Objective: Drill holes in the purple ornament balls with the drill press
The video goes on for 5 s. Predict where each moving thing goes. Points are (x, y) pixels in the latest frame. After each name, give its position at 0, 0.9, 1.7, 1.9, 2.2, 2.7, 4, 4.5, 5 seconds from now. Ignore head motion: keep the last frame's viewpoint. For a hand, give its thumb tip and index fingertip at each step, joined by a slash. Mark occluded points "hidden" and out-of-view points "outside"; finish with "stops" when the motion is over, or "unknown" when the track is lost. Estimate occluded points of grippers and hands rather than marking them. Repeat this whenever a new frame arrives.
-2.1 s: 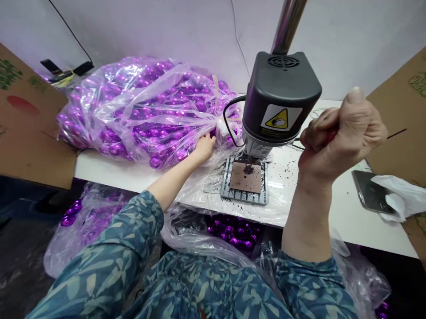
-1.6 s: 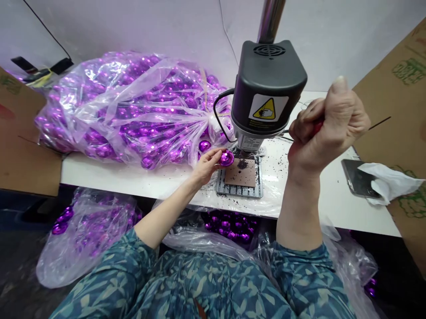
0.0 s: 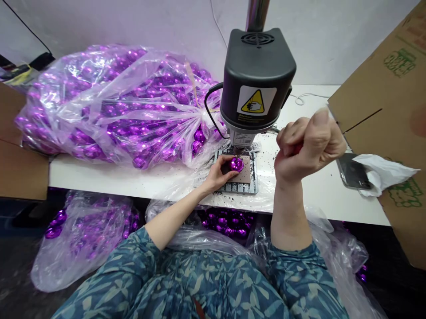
drill press lever with red knob: (293, 149) (285, 162) (305, 115) (305, 115) (305, 117) (305, 123) (304, 130) (303, 137) (291, 157)
purple ornament ball: (236, 164) (237, 164) (220, 229) hidden hidden hidden hidden hidden hidden
purple ornament ball: (199, 136) (199, 136) (199, 136) (196, 134) (200, 138) (220, 160) (238, 164) stops
left hand: (240, 172)/(234, 159) (240, 172)/(234, 159) (225, 196)/(225, 188) (199, 151)/(205, 147) (208, 144)/(207, 135) (222, 155)/(222, 151) (240, 170)/(238, 158) stops
right hand: (322, 111)/(290, 147) (293, 153)/(276, 167) (325, 60)/(299, 108) (329, 56)/(298, 108) (328, 64)/(297, 112) (329, 69)/(297, 118) (343, 76)/(299, 127) (327, 91)/(294, 135) (308, 139)/(281, 159)

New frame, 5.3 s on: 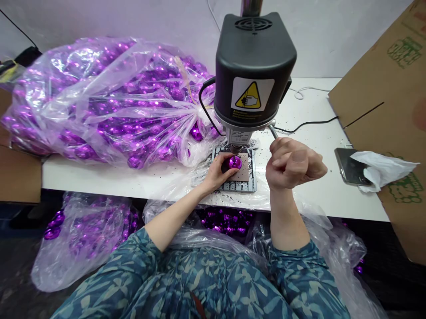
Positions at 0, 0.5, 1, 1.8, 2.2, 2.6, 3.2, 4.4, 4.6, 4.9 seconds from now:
drill press lever with red knob: (285, 161) (309, 107) (306, 113) (305, 120) (304, 123) (305, 125) (296, 142) (281, 164) (293, 151) (307, 114)
purple ornament ball: (196, 132) (196, 132) (192, 131) (214, 153) (227, 157) (233, 160) (235, 162) (235, 162) (235, 162) (232, 192)
left hand: (239, 169)/(233, 157) (236, 173)/(230, 162) (201, 149)/(206, 145) (215, 148)/(219, 148) (230, 159)/(229, 150) (238, 166)/(235, 156) (238, 170)/(233, 157) (238, 169)/(233, 157) (238, 168)/(233, 157) (242, 200)/(236, 187)
right hand: (292, 152)/(274, 168) (336, 34)/(298, 103) (331, 54)/(298, 108) (333, 59)/(298, 113) (350, 57)/(297, 120) (354, 67)/(297, 121) (325, 98)/(290, 141) (285, 156)/(275, 171) (305, 124)/(285, 155) (339, 43)/(300, 108)

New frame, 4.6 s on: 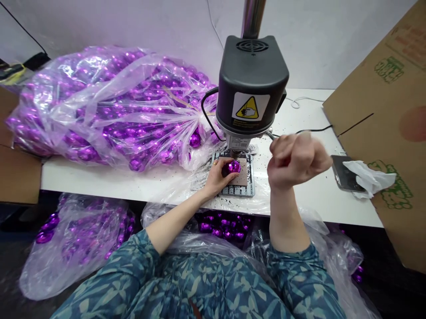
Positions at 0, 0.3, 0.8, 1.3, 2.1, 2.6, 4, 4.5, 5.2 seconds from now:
drill press lever with red knob: (288, 158) (299, 125) (297, 134) (297, 136) (294, 142) (295, 140) (279, 169) (301, 117) (300, 117)
purple ornament ball: (234, 167) (233, 195) hidden hidden hidden hidden hidden hidden hidden
purple ornament ball: (195, 140) (195, 140) (195, 135) (211, 154) (229, 165) (234, 168) (233, 168) (221, 182) hidden
left hand: (237, 173)/(232, 162) (241, 204)/(234, 191) (199, 148)/(205, 143) (211, 153)/(210, 145) (232, 169)/(228, 159) (236, 175)/(232, 161) (236, 174)/(232, 161) (231, 189)/(225, 178) (215, 178)/(216, 167)
right hand: (297, 134)/(280, 161) (322, 70)/(293, 120) (319, 87)/(292, 132) (320, 91)/(292, 135) (329, 95)/(291, 140) (336, 90)/(291, 136) (284, 159)/(270, 174) (318, 67)/(295, 111) (320, 66)/(292, 112)

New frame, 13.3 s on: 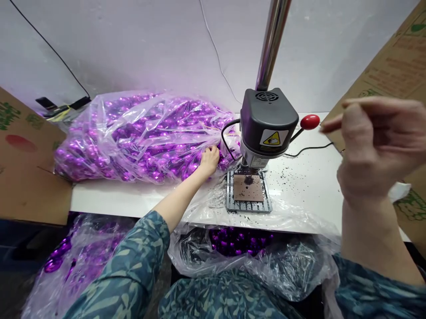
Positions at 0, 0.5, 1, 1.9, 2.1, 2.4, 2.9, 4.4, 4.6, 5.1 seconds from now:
drill press lever with red knob: (310, 122) (307, 121) (308, 120) (305, 121) (304, 122) (304, 123) (310, 150) (311, 152) (311, 145) (310, 146)
purple ornament ball: (213, 152) (217, 162) (235, 177) (246, 183) (247, 185) (247, 185) (248, 185) (247, 185) (244, 206) hidden
left hand: (214, 157)/(217, 153) (221, 167)/(216, 155) (235, 175)/(234, 170) (248, 190)/(246, 176) (248, 193)/(247, 178) (249, 193)/(247, 178) (250, 193)/(247, 178) (250, 193)/(245, 179) (252, 218)/(246, 202) (222, 161)/(225, 160)
right hand: (343, 116)/(342, 104) (302, 88)/(301, 112) (307, 77)/(296, 110) (314, 80)/(301, 112) (313, 84)/(299, 112) (314, 85)/(307, 120) (328, 127)/(300, 149) (310, 130)/(310, 160) (313, 117)/(313, 149) (317, 118)/(305, 150)

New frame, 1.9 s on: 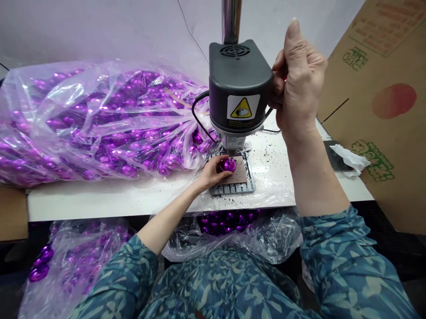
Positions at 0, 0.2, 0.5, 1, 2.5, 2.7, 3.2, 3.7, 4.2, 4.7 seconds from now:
drill press lever with red knob: (285, 82) (283, 83) (284, 85) (290, 120) (291, 122) (291, 113) (290, 114) (291, 120) stops
purple ornament ball: (229, 165) (230, 167) (231, 167) (231, 166) (230, 167) (228, 189) hidden hidden hidden hidden
purple ornament ball: (198, 137) (198, 137) (198, 137) (198, 137) (198, 137) (198, 137) (199, 141) (196, 141) (213, 169) (224, 162)
left hand: (232, 172)/(229, 158) (232, 175)/(230, 160) (233, 175)/(230, 160) (234, 175)/(229, 159) (234, 175)/(228, 161) (236, 200)/(229, 185) (202, 144)/(206, 143) (205, 146)/(200, 137) (212, 167)/(208, 162) (228, 166)/(218, 159)
right hand: (295, 6)/(279, 67) (293, 13)/(277, 69) (295, 17)/(287, 79) (310, 79)/(279, 119) (288, 89)/(289, 132) (292, 65)/(293, 117) (297, 69)/(284, 119) (297, 78)/(288, 126) (298, 80)/(296, 124) (299, 81)/(291, 124)

